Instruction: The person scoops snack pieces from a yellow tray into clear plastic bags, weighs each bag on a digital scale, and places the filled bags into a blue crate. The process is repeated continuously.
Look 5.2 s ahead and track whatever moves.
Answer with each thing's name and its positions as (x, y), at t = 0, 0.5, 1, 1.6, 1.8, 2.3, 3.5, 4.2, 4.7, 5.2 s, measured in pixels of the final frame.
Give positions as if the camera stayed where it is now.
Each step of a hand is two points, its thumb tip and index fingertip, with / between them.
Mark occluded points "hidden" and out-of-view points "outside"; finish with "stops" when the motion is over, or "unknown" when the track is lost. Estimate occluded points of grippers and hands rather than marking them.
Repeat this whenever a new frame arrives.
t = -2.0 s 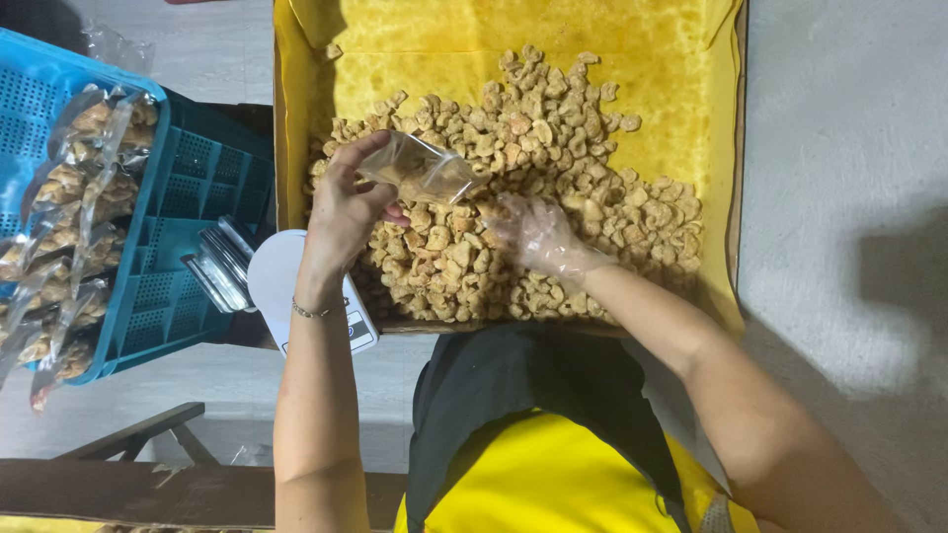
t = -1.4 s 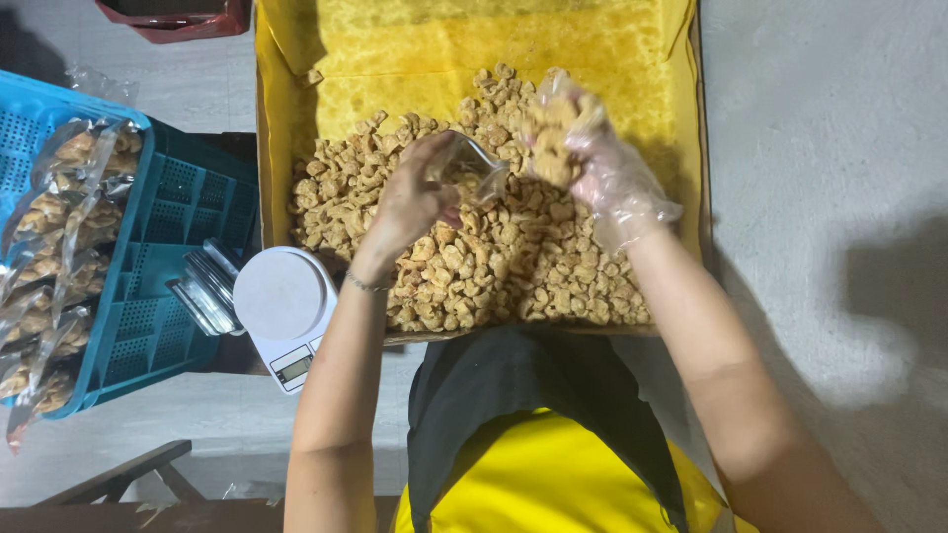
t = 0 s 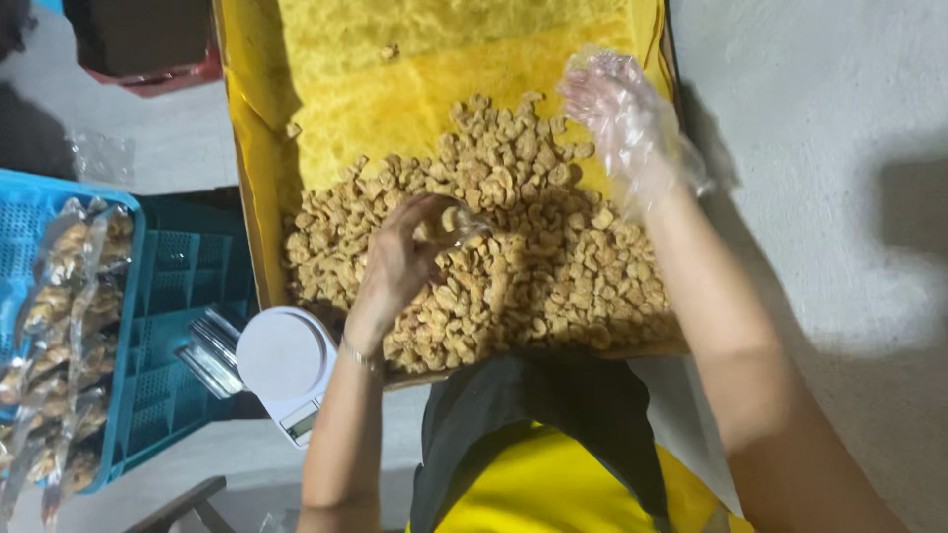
clear plastic snack bag: (449, 225) (462, 236) (453, 242) (498, 213) (491, 214) (445, 221) (363, 275) (215, 382) (203, 382) (227, 354)
handful of snack pieces: hidden hidden (515, 176) (496, 163) (486, 194) hidden hidden hidden hidden hidden
left hand: (441, 225)/(456, 191) (426, 279)/(445, 232) (423, 271)/(440, 220) (489, 226)/(477, 173) (487, 222)/(477, 171) (419, 239)/(429, 187) (336, 297)/(336, 252) (171, 426)/(153, 381) (145, 389)/(124, 382) (197, 366)/(168, 363)
right hand: (625, 65)/(589, 63) (550, 70)/(555, 62) (498, 160)/(499, 158) (519, 140)/(515, 158) (488, 166)/(471, 133) (566, 101)/(564, 81) (491, 176)/(490, 164) (407, 227)/(407, 216) stops

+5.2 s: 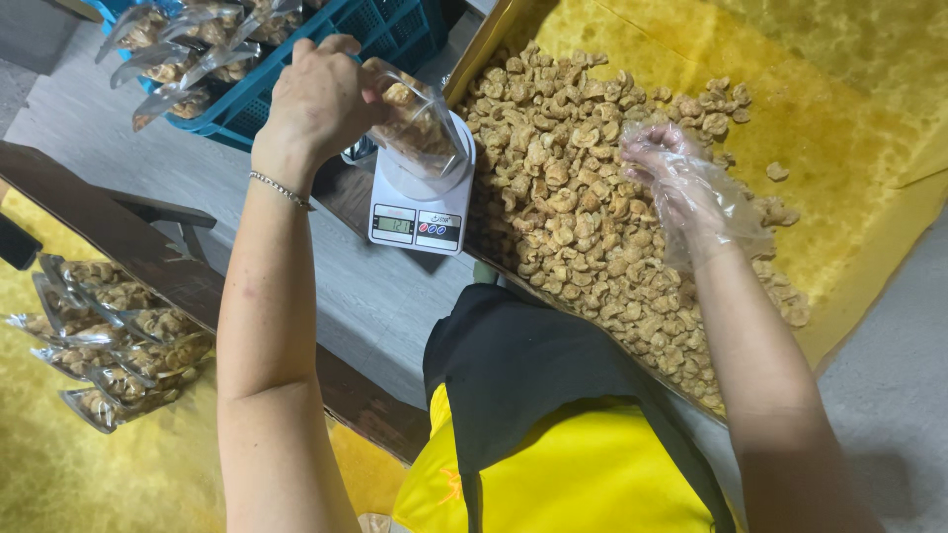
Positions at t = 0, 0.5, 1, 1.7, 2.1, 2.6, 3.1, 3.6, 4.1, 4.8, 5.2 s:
clear plastic snack bag: (415, 126) (413, 129) (579, 221) (616, 291) (604, 288) (606, 273) (647, 226) (623, 289) (614, 277) (561, 272) outside
left hand: (390, 113)/(368, 91) (394, 162)/(389, 107) (590, 135)/(575, 136) (622, 211)/(620, 189) (623, 189)/(600, 194) (634, 171)/(623, 176) (671, 128)/(639, 124) (641, 192)/(640, 183) (668, 195)/(646, 189) (527, 203)/(526, 178) outside
right hand: (628, 148)/(633, 138) (656, 145)/(659, 132) (635, 146)/(622, 101) (667, 221)/(653, 174) (648, 201)/(646, 178) (658, 195)/(668, 156) (741, 154)/(743, 155) (724, 223)/(666, 182) (685, 204)/(675, 191) (589, 190)/(578, 178) outside

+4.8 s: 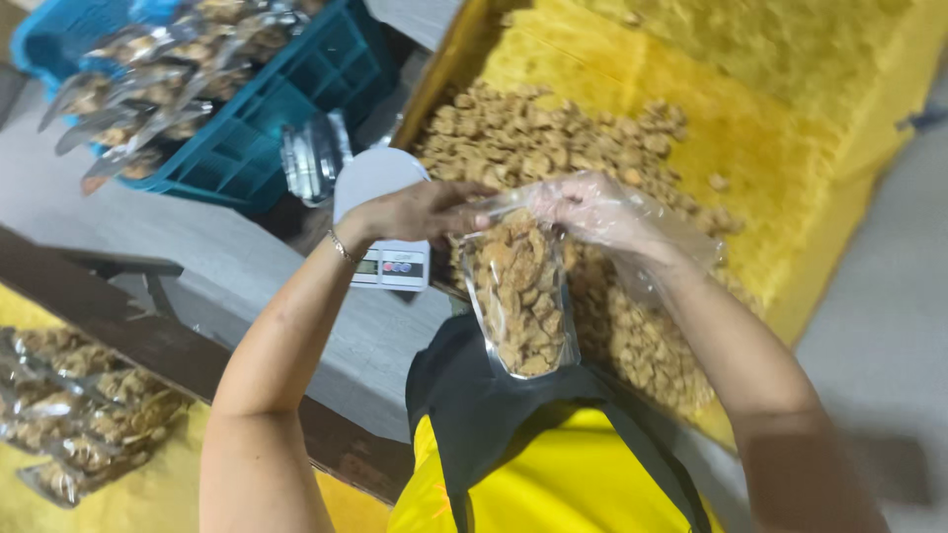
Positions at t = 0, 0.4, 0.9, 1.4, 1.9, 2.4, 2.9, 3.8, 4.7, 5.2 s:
clear plastic snack bag: (518, 289) (240, 55) (150, 36) (186, 73) (195, 26) (195, 26) hidden hidden hidden hidden
clear plastic snack bag: hidden hidden hidden hidden hidden (298, 170) (386, 91) (564, 145) (567, 143) (569, 153)
left hand: (479, 227)/(477, 204) (193, 56)/(210, 7) (118, 36)/outside (178, 95)/(160, 46) (314, 175)/(301, 173) (295, 163)/(291, 170) (461, 130)/(457, 131) (565, 184)/(586, 154) (500, 133)/(501, 120) (520, 124)/(509, 120)
right hand: (535, 210)/(525, 200) (268, 6)/outside (153, 3)/outside (199, 56)/(166, 40) (273, 34)/(264, 17) (364, 76)/(357, 67) (479, 99)/(477, 92) (599, 172)/(600, 171) (647, 161)/(634, 147) (622, 173)/(610, 172)

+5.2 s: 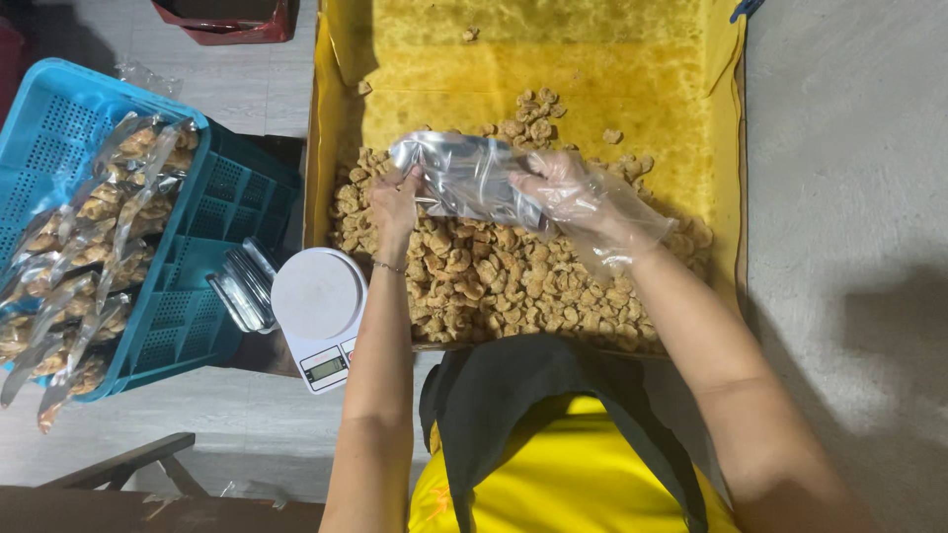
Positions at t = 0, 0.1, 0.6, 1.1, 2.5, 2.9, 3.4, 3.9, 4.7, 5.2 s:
clear plastic snack bag: (467, 178) (470, 169) (495, 149) (451, 111) (410, 158) (449, 172) (574, 133) (565, 131) (482, 173) (488, 174)
handful of snack pieces: hidden hidden hidden hidden hidden (545, 185) (623, 63) (569, 101) hidden hidden
left hand: (415, 168)/(404, 168) (411, 171)/(405, 160) (401, 165)/(416, 176) (418, 131)/(444, 101) (377, 191)/(384, 128) (445, 194)/(440, 142) (586, 159)/(549, 107) (573, 159)/(550, 118) (457, 191)/(459, 136) (470, 200)/(470, 136)
right hand: (514, 183)/(506, 184) (525, 174)/(509, 170) (573, 128)/(560, 115) (469, 111)/(448, 87) (513, 188)/(523, 193) (556, 149)/(543, 163) (672, 25)/(613, 18) (621, 62)/(601, 50) (619, 174)/(627, 207) (619, 134)/(578, 155)

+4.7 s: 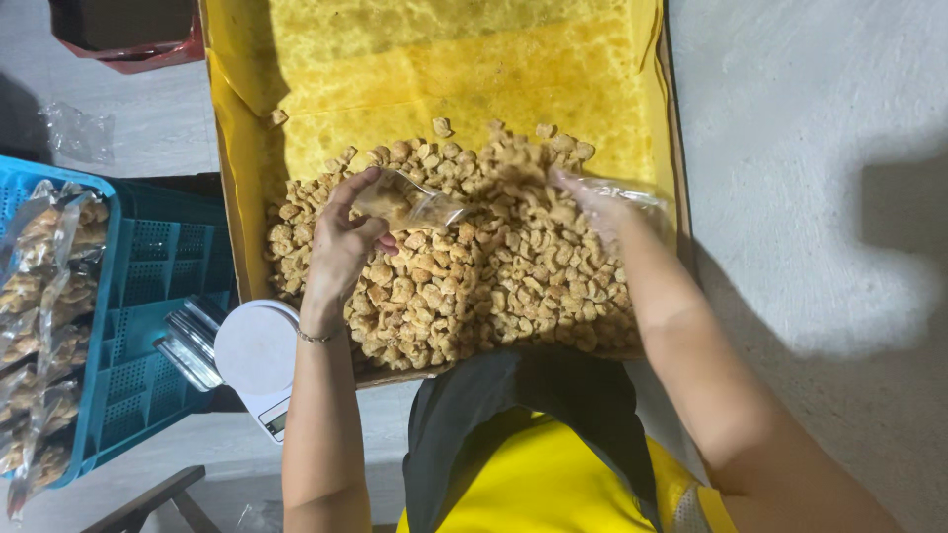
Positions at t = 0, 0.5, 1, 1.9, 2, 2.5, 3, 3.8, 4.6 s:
clear plastic snack bag: (406, 203) (411, 205) (487, 152) (422, 159) (406, 163) (412, 183) (442, 172) (450, 184) (341, 201)
handful of snack pieces: hidden (527, 193) (504, 87) hidden hidden hidden hidden hidden hidden
handful of snack pieces: hidden hidden hidden hidden hidden hidden (512, 135) (445, 141) hidden
left hand: (382, 227)/(377, 170) (396, 235)/(387, 168) (490, 167)/(474, 115) (417, 170)/(425, 123) (400, 177)/(411, 130) (389, 206)/(403, 153) (420, 194)/(427, 136) (427, 173)/(432, 128) (321, 207)/(328, 167)
right hand: (556, 174)/(576, 200) (542, 138)/(510, 162) (533, 6)/(499, 12) (523, 67)/(517, 45) (531, 77)/(530, 57) (478, 169)/(478, 136) (505, 140)/(489, 113) (450, 89)/(448, 57) (486, 79)/(458, 77)

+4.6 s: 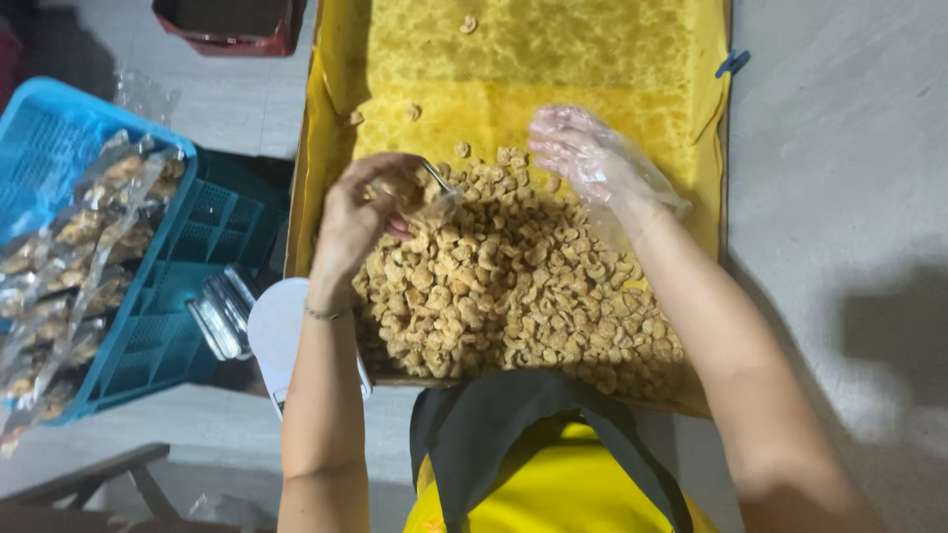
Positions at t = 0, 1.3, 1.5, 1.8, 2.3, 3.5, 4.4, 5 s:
clear plastic snack bag: (415, 192) (215, 324) (195, 327) (187, 323) (196, 322) (534, 326) (503, 317) (501, 310)
left hand: (396, 194)/(411, 160) (170, 336)/(160, 312) (156, 345)/(144, 322) (164, 344)/(147, 323) (205, 349)/(133, 319) (524, 253)/(504, 263) (491, 241)/(489, 233) (441, 258)/(424, 258)
right hand: (568, 113)/(539, 108) (286, 240)/(271, 229) (300, 289)/(279, 268) (332, 297)/(289, 273) (326, 302)/(300, 283) (539, 268)/(540, 234) (516, 247)/(510, 238) (524, 247)/(521, 237)

